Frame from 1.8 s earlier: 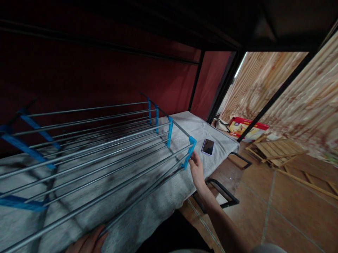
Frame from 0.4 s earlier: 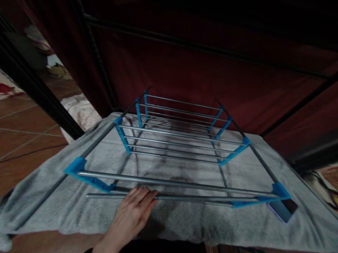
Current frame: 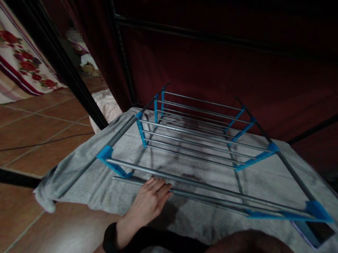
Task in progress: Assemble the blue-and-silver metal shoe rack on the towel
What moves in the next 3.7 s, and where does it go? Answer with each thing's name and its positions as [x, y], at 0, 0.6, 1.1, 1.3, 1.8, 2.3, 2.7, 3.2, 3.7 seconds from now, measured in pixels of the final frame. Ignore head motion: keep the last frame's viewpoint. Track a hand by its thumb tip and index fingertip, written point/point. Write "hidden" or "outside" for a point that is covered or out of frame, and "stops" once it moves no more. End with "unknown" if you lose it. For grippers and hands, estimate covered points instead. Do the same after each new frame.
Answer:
left hand: [169, 194]/[173, 187] [170, 197]/[173, 190] [145, 192]/[149, 183] [95, 172]/[102, 167] [105, 155]/[121, 166] [102, 155]/[121, 166] [110, 154]/[126, 161] [119, 153]/[129, 161] [123, 154]/[130, 159]

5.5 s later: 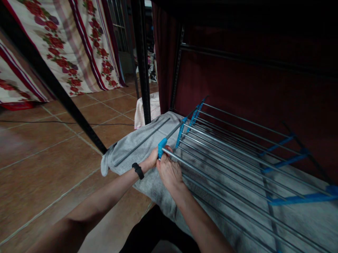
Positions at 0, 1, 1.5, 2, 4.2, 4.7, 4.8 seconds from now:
right hand: [159, 161]/[162, 158] [163, 160]/[163, 159] [164, 162]/[163, 152] [163, 161]/[161, 155] [162, 161]/[162, 157] [187, 196]/[180, 183] [193, 208]/[185, 196]

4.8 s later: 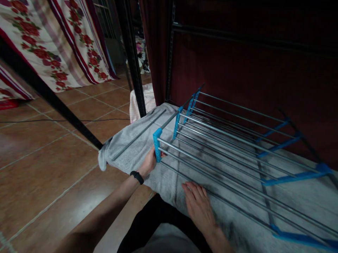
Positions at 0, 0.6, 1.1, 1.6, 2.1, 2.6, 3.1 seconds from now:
left hand: [156, 144]/[161, 150] [158, 147]/[161, 154] [159, 146]/[160, 155] [158, 145]/[160, 156] [156, 145]/[160, 151] [152, 127]/[163, 137] [155, 127]/[164, 139]
right hand: [191, 193]/[184, 183] [201, 190]/[198, 186] [201, 190]/[197, 185] [202, 190]/[197, 185] [200, 195]/[193, 185] [197, 168]/[196, 159] [196, 164]/[195, 158]

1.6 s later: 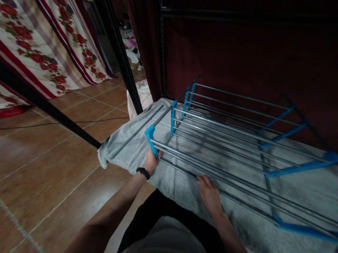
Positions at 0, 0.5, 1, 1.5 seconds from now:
left hand: [154, 142]/[157, 152] [152, 142]/[156, 148] [142, 124]/[156, 134] [146, 124]/[157, 135]
right hand: [201, 184]/[196, 179] [198, 189]/[192, 179] [191, 163]/[190, 155] [190, 159]/[189, 153]

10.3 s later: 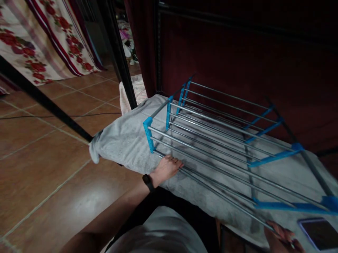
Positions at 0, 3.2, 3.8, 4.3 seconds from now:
silver metal rod: [219, 193] [194, 170] stops

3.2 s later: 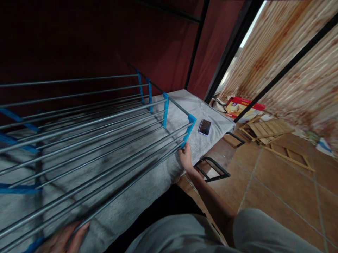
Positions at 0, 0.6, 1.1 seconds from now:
right hand: [181, 151]/[182, 143] [177, 152]/[184, 144] [159, 173]/[154, 168]

